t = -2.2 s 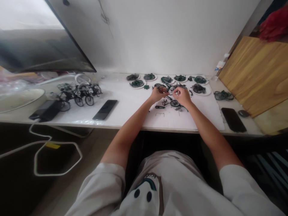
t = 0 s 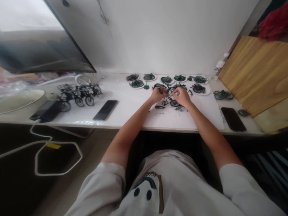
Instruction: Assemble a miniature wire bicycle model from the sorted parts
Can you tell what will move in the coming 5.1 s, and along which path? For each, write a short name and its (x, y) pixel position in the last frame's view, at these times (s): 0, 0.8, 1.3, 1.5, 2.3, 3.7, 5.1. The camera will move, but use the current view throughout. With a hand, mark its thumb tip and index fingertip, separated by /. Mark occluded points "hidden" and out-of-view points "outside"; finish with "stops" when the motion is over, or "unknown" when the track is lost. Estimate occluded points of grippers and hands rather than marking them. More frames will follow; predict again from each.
right hand: (173, 93)/(174, 94) (172, 92)/(174, 95) (173, 92)/(176, 86) (171, 92)/(175, 90) (174, 89)/(176, 89) (173, 91)/(174, 96) (172, 92)/(174, 96)

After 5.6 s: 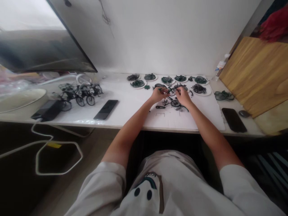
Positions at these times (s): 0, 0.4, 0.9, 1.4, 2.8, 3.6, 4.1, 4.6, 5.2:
right hand: (175, 91)/(176, 90) (176, 91)/(176, 90) (172, 93)/(175, 96) (173, 94)/(174, 96) (174, 92)/(173, 98) (172, 94)/(174, 95) (172, 94)/(174, 95) (173, 91)/(175, 95) (177, 84)/(177, 89)

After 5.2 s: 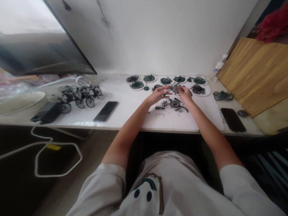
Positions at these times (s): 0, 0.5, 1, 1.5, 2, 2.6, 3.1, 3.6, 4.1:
partly assembled miniature wire bicycle: (174, 90) (170, 96) stops
left hand: (167, 90)/(171, 87) (170, 93)/(169, 89) (169, 93)/(169, 93) (170, 95)/(170, 92) (170, 96)/(170, 93) (169, 92)/(168, 92) (169, 92)/(169, 93) stops
right hand: (176, 85)/(176, 90) (172, 87)/(173, 91) (171, 89)/(171, 91) (170, 91)/(171, 92) (169, 90)/(171, 93) (171, 87)/(173, 93) (170, 92)/(172, 90) stops

